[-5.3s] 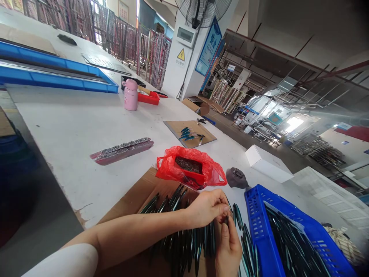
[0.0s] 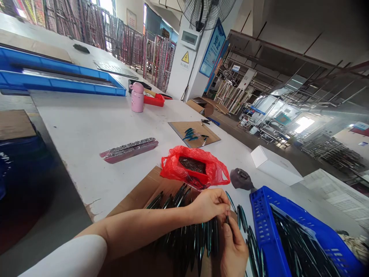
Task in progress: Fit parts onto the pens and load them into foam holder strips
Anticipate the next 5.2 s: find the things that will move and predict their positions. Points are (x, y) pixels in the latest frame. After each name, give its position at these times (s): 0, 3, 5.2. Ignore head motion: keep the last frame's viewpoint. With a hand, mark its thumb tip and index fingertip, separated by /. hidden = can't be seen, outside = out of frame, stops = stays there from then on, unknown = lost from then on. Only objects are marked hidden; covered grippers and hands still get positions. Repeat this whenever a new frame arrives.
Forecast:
dark teal pens: hidden (232, 217) (227, 225)
left hand: (230, 209)/(227, 207) (227, 191)/(223, 193) (229, 218)/(228, 220)

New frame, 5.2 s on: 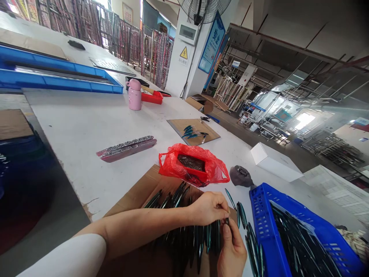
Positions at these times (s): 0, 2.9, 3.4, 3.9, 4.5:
dark teal pens: (226, 222) hidden (233, 227) (231, 227) (228, 228)
left hand: (228, 216)/(227, 217) (223, 196)/(223, 193) (229, 216)/(233, 217) (235, 219)/(231, 216) (232, 220)/(229, 217)

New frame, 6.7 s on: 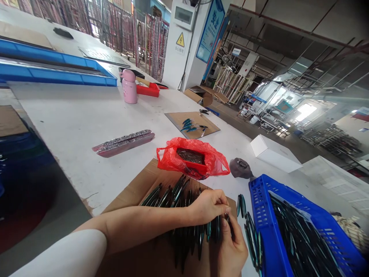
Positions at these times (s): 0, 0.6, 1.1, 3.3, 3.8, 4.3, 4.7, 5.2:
left hand: (230, 210)/(225, 209) (228, 216)/(226, 215) (221, 185)/(222, 181) (233, 199)/(227, 196) (235, 208)/(230, 205) stops

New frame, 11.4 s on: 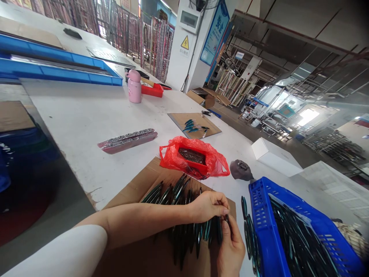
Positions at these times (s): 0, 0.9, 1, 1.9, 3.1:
left hand: (231, 213)/(227, 211) (230, 214)/(227, 212) (229, 215)/(226, 214) (223, 199)/(224, 198) (206, 156)/(201, 158)
right hand: (224, 223)/(226, 215) (225, 223)/(226, 215) (225, 222)/(226, 216) (230, 221)/(234, 217) unknown

